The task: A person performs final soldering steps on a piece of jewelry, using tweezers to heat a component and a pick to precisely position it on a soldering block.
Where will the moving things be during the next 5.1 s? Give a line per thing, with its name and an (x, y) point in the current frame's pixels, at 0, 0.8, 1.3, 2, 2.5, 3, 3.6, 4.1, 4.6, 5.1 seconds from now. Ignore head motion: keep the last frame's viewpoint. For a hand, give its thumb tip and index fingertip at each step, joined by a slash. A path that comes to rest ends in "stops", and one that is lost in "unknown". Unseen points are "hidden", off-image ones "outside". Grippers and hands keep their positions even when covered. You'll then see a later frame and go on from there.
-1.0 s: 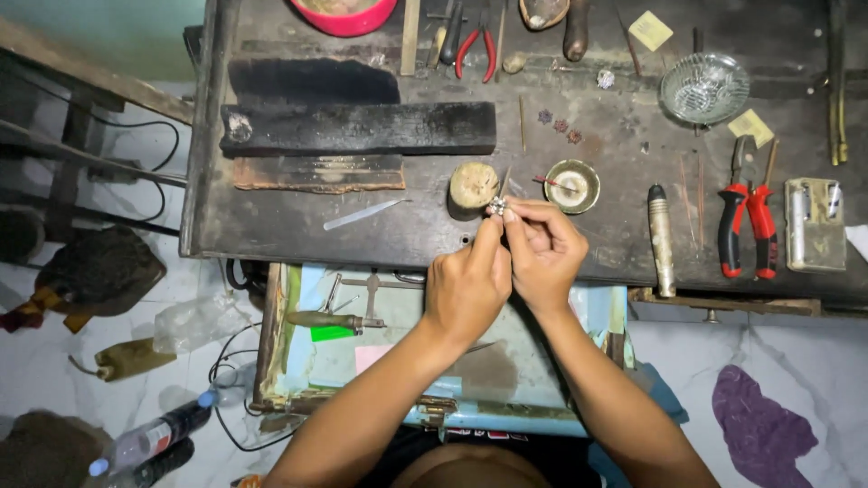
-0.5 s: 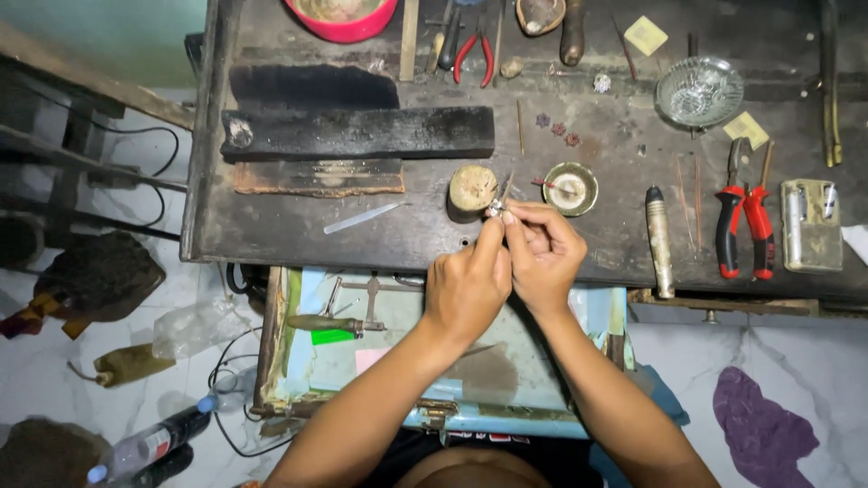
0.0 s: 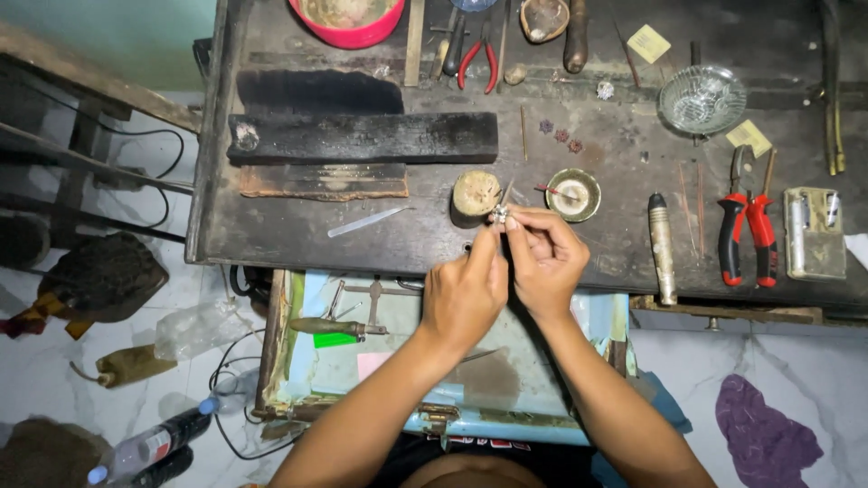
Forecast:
silver ring: (499, 214) (500, 214) (500, 216) (504, 213) (503, 213) (508, 220) (527, 243) (520, 234) (492, 214) (491, 214)
small needle file: (502, 203) (496, 222) (494, 224) (502, 200) (502, 202) (434, 312) (434, 339) (444, 239) (473, 207) (477, 205)
left hand: (489, 253)/(501, 240) (486, 263)/(489, 253) (481, 253)/(486, 248) (480, 242)/(487, 238) (484, 240)/(491, 234) (423, 329)/(434, 330) (420, 342)/(428, 337) (422, 260)/(436, 246) (456, 217)/(472, 208) (461, 214)/(479, 212)
right hand: (512, 218)/(515, 214) (512, 219)/(514, 214) (513, 218)/(514, 215) (514, 218)/(516, 215) (515, 219)/(517, 216) (514, 232)/(520, 228) (526, 259)/(558, 251) (523, 244)/(544, 237) (500, 221)/(511, 215) (495, 218)/(502, 220)

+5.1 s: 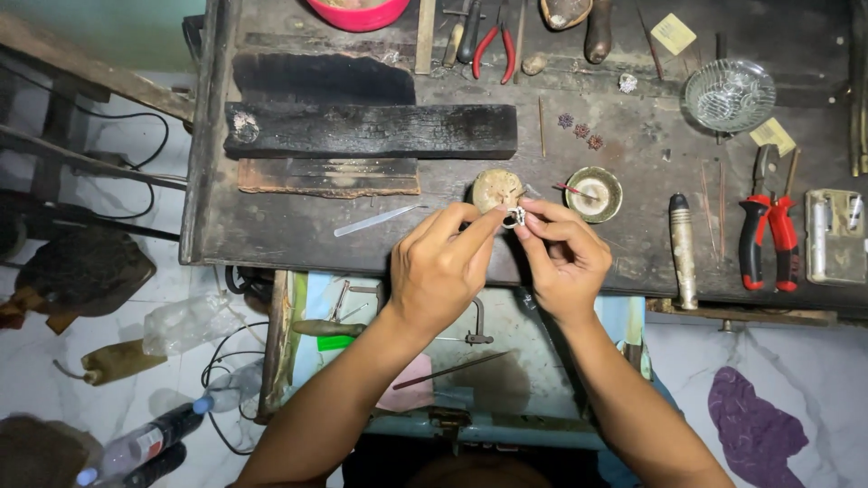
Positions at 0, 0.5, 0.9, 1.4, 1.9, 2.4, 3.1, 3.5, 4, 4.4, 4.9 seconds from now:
silver ring: (513, 217) (517, 215) (515, 215) (513, 216) (514, 212) (513, 213) (533, 208) (540, 211) (536, 214) (534, 213) (542, 211)
small needle file: (507, 211) (510, 210) (508, 210) (504, 212) (505, 208) (502, 211) (456, 300) (433, 345) stops
flexible shaft rotary handpiece: hidden hidden hidden hidden hidden hidden hidden hidden (132, 270) (174, 307) (79, 264)
left hand: (485, 219)/(504, 217) (487, 219)/(502, 223) (488, 218)/(502, 224) (488, 217)/(502, 223) (486, 216)/(502, 224) (487, 217)/(501, 223) (483, 288)/(486, 290) (299, 280)/(276, 290) (150, 252)/(187, 261) (223, 296)/(234, 298) outside/(18, 298)
right hand: (517, 221)/(525, 224) (521, 220)/(527, 226) (520, 218)/(526, 222) (519, 219)/(526, 222) (518, 217)/(526, 221) (518, 216)/(526, 218) (542, 215)/(546, 203) (545, 225)/(545, 216) (538, 222)/(547, 226) (532, 221)/(554, 218) (543, 224)/(551, 201)

